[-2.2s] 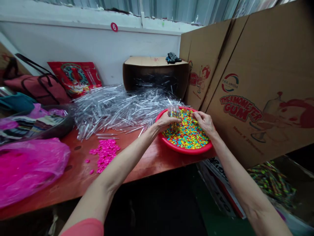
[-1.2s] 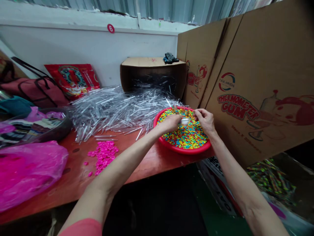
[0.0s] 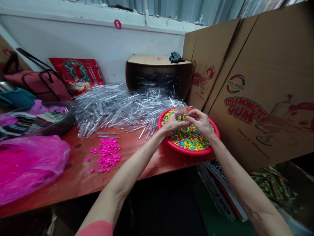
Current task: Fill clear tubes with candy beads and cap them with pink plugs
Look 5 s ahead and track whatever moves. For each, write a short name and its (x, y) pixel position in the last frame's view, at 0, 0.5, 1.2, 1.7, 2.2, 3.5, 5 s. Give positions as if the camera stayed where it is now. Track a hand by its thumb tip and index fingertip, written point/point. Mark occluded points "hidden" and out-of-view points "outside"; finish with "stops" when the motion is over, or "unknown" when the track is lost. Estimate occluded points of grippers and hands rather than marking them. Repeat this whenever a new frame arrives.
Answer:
left hand: (191, 123)/(189, 116) (188, 122)/(185, 116) (191, 124)/(187, 119) (188, 120)/(184, 118) (188, 126)/(186, 123) (193, 124)/(189, 117) (189, 130)/(189, 125)
right hand: (186, 116)/(188, 116) (197, 108)/(199, 108) (185, 117)/(187, 116) (185, 112)/(188, 113) (196, 115)/(195, 116) (193, 117)/(192, 116) (188, 120)/(192, 120)

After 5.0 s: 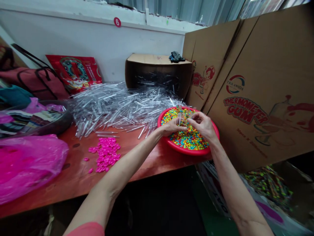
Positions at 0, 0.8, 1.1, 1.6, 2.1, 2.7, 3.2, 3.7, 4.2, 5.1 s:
bundle of clear candy tubes: (181, 121) (172, 99) (174, 94) (180, 115) (181, 127) (185, 129) (186, 129) (185, 119) (185, 120) (184, 126)
left hand: (189, 130)/(189, 125) (182, 104)/(179, 104) (183, 99)/(181, 99) (182, 118)/(182, 120) (180, 127)/(182, 132) (186, 129)/(187, 132) (187, 131)/(189, 134) (193, 124)/(192, 122) (195, 128)/(194, 124) (190, 129)/(194, 125)
right hand: (188, 120)/(192, 119) (181, 116)/(181, 119) (163, 126)/(162, 127) (201, 126)/(200, 129) (202, 117)/(200, 119) (205, 115)/(202, 117) (205, 115)/(202, 117) (204, 116)/(201, 116) (190, 120)/(189, 120) (183, 123)/(182, 121)

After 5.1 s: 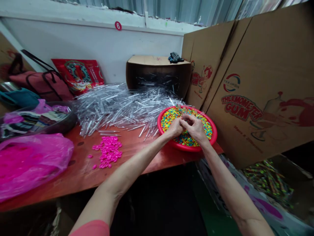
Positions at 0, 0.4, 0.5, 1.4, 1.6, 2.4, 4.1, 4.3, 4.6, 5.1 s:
bundle of clear candy tubes: (183, 124) (177, 122) (176, 123) (180, 119) (177, 115) (183, 117) (173, 114) (170, 115) (173, 113) (173, 113)
left hand: (189, 127)/(192, 123) (180, 129)/(180, 120) (177, 131)/(179, 126) (178, 122)/(184, 111) (175, 116)/(179, 104) (189, 123)/(189, 107) (179, 112)/(178, 111) (176, 111)/(174, 109) (180, 113)/(180, 113) (181, 115)/(177, 113)
right hand: (181, 121)/(180, 119) (197, 119)/(199, 119) (205, 127)/(207, 126) (185, 127)/(186, 127) (187, 120)/(185, 118) (182, 114)/(183, 113) (181, 109)/(180, 110) (178, 119)/(178, 120) (179, 108)/(180, 109) (182, 109)/(183, 110)

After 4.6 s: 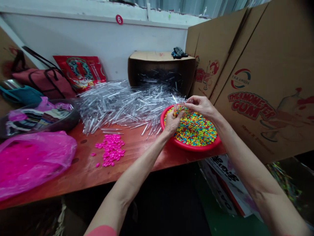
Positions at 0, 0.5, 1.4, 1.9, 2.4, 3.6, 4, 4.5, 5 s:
bundle of clear candy tubes: (178, 111) (177, 111) (177, 111) (177, 112) (176, 111) (174, 112) (151, 117) (142, 140) (143, 141)
left hand: (185, 111)/(185, 111) (185, 112)/(182, 111) (186, 115)/(182, 113) (187, 115)/(184, 111) (187, 115)/(183, 113) (185, 112)/(179, 111) (163, 116)/(159, 115) (153, 140)/(150, 134) (154, 143)/(151, 138)
right hand: (184, 105)/(185, 107) (187, 107)/(188, 107) (188, 111)/(188, 111) (184, 106)/(184, 105) (203, 115)/(203, 112) (190, 121)/(190, 119) (188, 125)/(185, 120) (186, 129)/(189, 126) (191, 127)/(190, 126)

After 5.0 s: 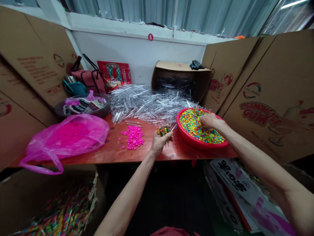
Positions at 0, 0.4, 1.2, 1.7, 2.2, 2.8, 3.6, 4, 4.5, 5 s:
bundle of clear candy tubes: (164, 130) (164, 132) (166, 132) (152, 134) (144, 140) (131, 138) (113, 144) (129, 142) stops
single candy-filled tube: hidden (200, 117) (202, 115) (169, 125) (152, 138) hidden hidden hidden hidden hidden
left hand: (173, 132)/(169, 129) (174, 133)/(170, 131) (175, 134)/(171, 131) (161, 133)/(159, 130) (154, 140)/(151, 137) (141, 138)/(138, 136) (123, 142)/(121, 141) (135, 141)/(134, 139) stops
right hand: (202, 128)/(202, 127) (197, 119)/(197, 118) (199, 112)/(201, 111) (167, 124)/(169, 121) (151, 138)/(152, 136) (151, 139)/(150, 137) (132, 142)/(130, 143) (142, 135)/(140, 136) (125, 130)/(124, 131) unknown

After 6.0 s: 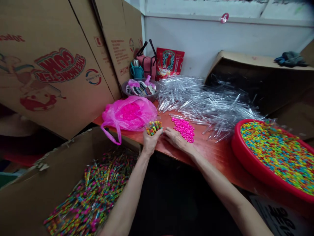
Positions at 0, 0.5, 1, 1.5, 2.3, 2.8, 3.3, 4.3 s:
bundle of clear candy tubes: (153, 128) (180, 135) (180, 136) (178, 135) (177, 134) (179, 134) stops
single candy-filled tube: hidden hidden hidden (185, 134) (211, 139) (217, 151) stops
left hand: (164, 129)/(161, 127) (188, 140)/(185, 136) (187, 139)/(185, 135) (187, 139)/(184, 134) (186, 137)/(183, 136) (188, 137)/(185, 137) (187, 139)/(186, 136) (187, 139)/(186, 134)
right hand: (167, 136)/(167, 138) (190, 125)/(187, 124) (190, 126)/(186, 126) (187, 128)/(186, 125) (204, 132)/(201, 131) (191, 142)/(189, 144) (189, 122)/(189, 127) (189, 126)/(187, 125)

